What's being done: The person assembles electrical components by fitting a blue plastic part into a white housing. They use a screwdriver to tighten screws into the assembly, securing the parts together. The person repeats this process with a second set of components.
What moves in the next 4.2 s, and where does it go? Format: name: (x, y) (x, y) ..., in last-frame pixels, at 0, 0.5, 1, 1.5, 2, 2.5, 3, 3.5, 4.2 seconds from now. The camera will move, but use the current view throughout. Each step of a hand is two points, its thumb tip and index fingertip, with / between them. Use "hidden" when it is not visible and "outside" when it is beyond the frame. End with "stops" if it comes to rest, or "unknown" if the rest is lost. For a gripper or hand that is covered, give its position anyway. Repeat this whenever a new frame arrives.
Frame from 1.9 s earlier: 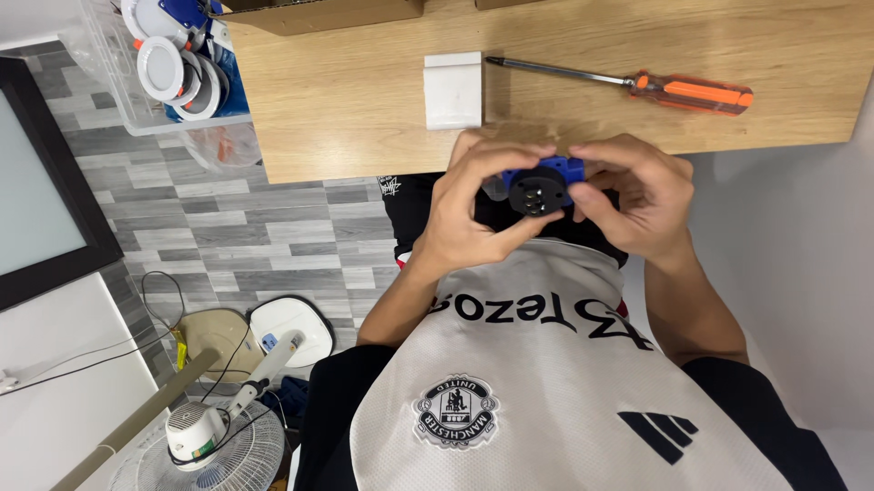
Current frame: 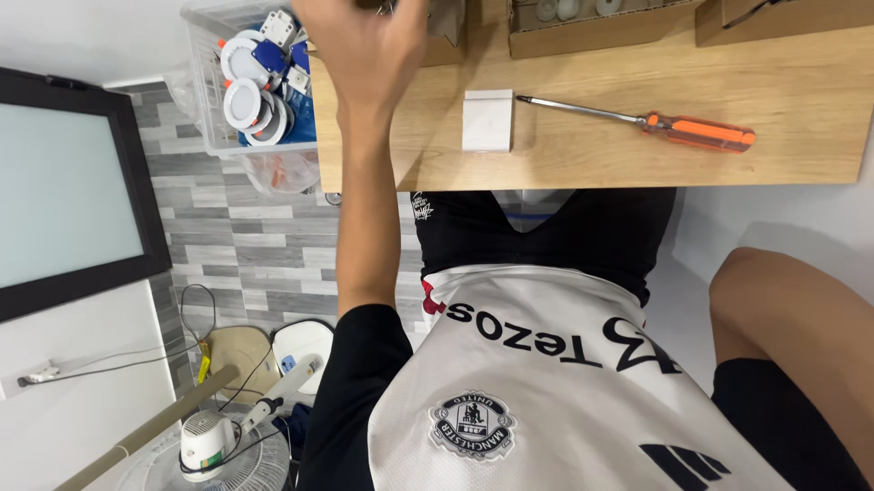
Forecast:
empty white plastic housing: (488, 120) (484, 119) (483, 145) (519, 187) (533, 174) (527, 180) stops

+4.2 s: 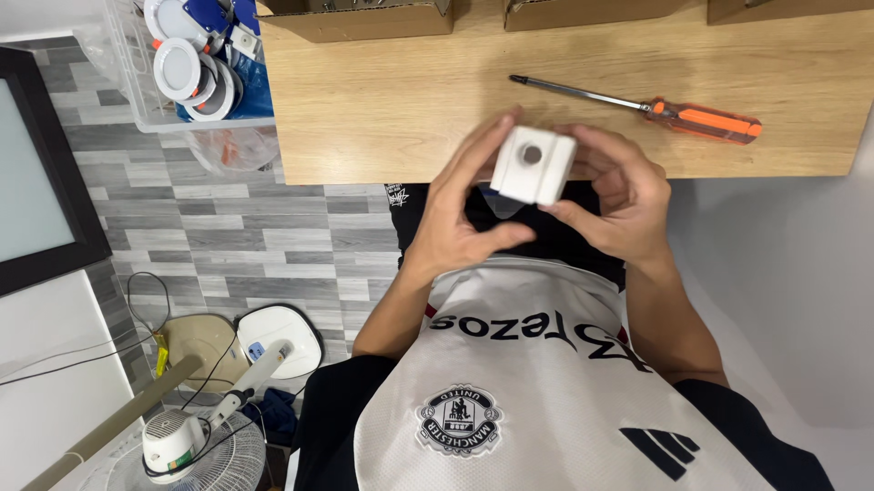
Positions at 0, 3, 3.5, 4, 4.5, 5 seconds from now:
white socket housing with blue lid: hidden hidden (138, 86) (486, 169) (553, 155) (553, 147)
white round cable grommet: hidden hidden (148, 90) (487, 160) (536, 157) (534, 154)
right hand: (546, 210)/(583, 134) (488, 156)/(480, 163) (483, 163)/(476, 172) (513, 205)/(547, 139) (541, 181)/(566, 133) (541, 174)/(566, 131)

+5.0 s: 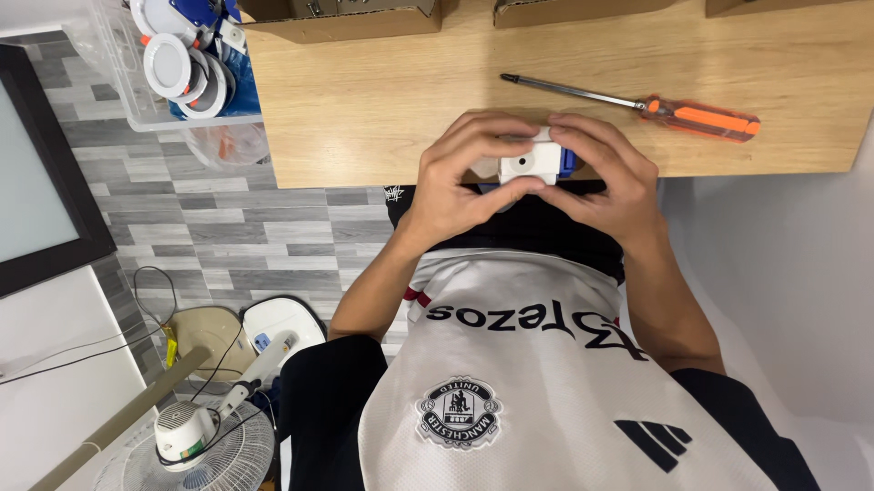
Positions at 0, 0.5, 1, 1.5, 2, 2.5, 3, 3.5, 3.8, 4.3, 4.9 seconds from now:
orange-handled screwdriver: (640, 106) (640, 106) (640, 106) (640, 106) (640, 106) (640, 106) (640, 106) (647, 109) (734, 134) (707, 182) (701, 181)
left hand: (551, 190)/(537, 158) (546, 181)/(501, 186) (546, 179)/(524, 156) (547, 174)/(546, 155) (562, 197)/(565, 149) (569, 70)/(567, 63) (536, 134)/(526, 133) (573, 190)/(563, 164) (559, 176)/(549, 140) stops
right hand: (530, 180)/(555, 137) (531, 178)/(559, 135) (534, 180)/(560, 135) (533, 179)/(560, 133) (534, 181)/(564, 137) (531, 188)/(561, 140) (547, 210)/(586, 139) (682, 126)/(705, 114) (803, 161)/(831, 141) (799, 193)/(810, 182) (799, 168)/(776, 180)

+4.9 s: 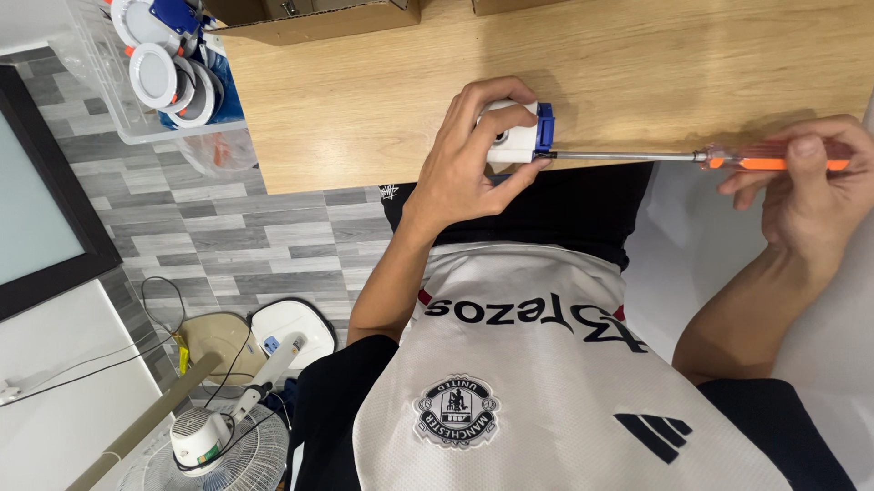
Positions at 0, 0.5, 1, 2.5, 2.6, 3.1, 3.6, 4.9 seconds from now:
left hand: (549, 162)/(535, 124) (547, 159)/(535, 126) (547, 158)/(534, 125) (549, 157)/(535, 125) (549, 158)/(535, 126) (548, 157)/(534, 125) (547, 158)/(534, 126) (531, 164)/(532, 128)
right hand: (805, 137)/(781, 151) (768, 137)/(744, 150) (716, 171)/(749, 154) (731, 164)/(784, 139) (724, 175)/(772, 139) (755, 155)/(782, 134) (760, 145)/(771, 122) (745, 171)/(779, 148)

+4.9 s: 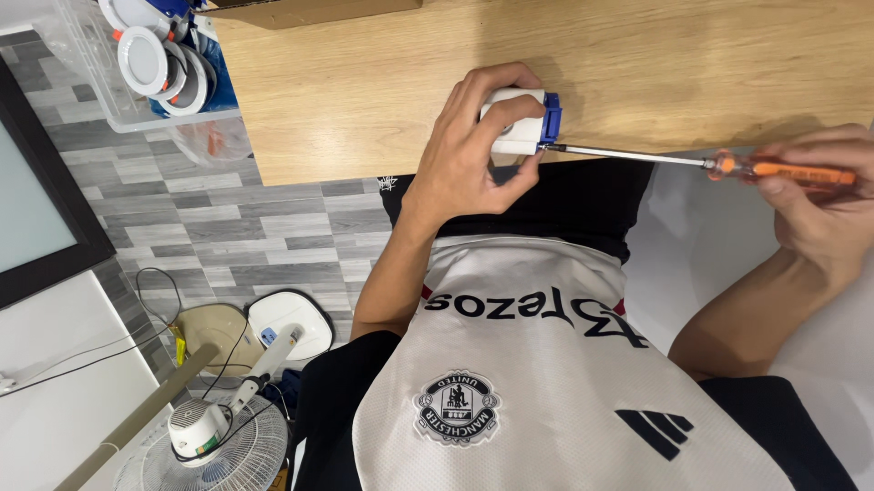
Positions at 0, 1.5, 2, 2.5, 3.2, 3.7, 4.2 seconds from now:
orange-handled screwdriver: (709, 164) (708, 158) (734, 164) (759, 142) (736, 142) (706, 143) (692, 151)
left hand: (539, 156)/(541, 118) (543, 156)/(539, 112) (554, 172)/(548, 157) (415, 38)/(391, 42) (547, 148)/(540, 108) (540, 144)/(548, 109) (552, 153)/(546, 112)
right hand: (760, 165)/(796, 141) (770, 146)/(781, 124) (829, 171)/(818, 148) (830, 185)/(837, 151) (854, 137)/(837, 108) (813, 148)/(803, 130) (768, 143)/(760, 131)

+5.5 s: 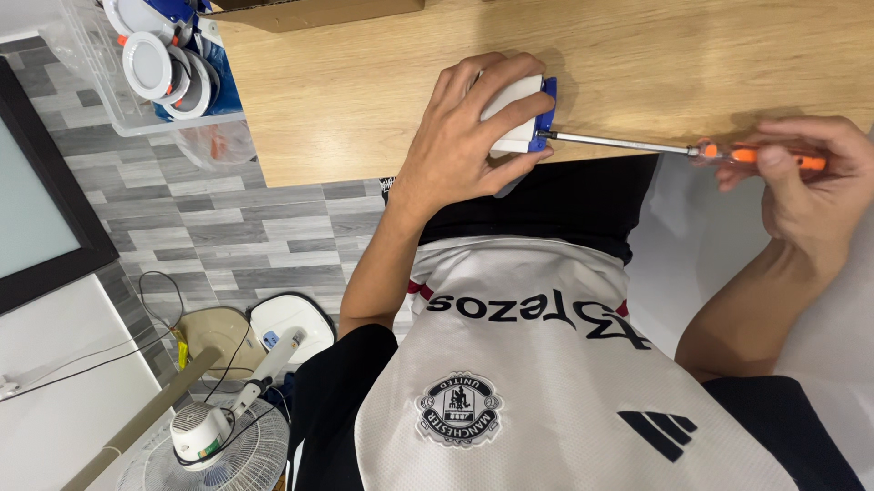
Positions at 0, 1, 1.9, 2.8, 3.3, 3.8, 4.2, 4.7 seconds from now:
orange-handled screwdriver: (691, 151) (692, 150) (696, 153) (692, 150) (695, 149) (726, 151) (762, 146) (760, 150)
small metal screw: hidden hidden hidden (536, 134) (539, 135) (556, 131) hidden hidden
left hand: (556, 152)/(551, 110) (555, 152)/(550, 111) (553, 150)/(549, 112) (540, 144)/(547, 111) (543, 140)/(546, 111) (555, 132)/(554, 133) (397, 24)/(393, 26) (531, 120)/(505, 68)
right hand: (764, 135)/(765, 117) (782, 146)/(753, 114) (737, 153)/(770, 125) (788, 120)/(770, 106) (779, 133)/(776, 122) (799, 187)/(815, 165) (847, 181)/(848, 151) outside/(853, 145)

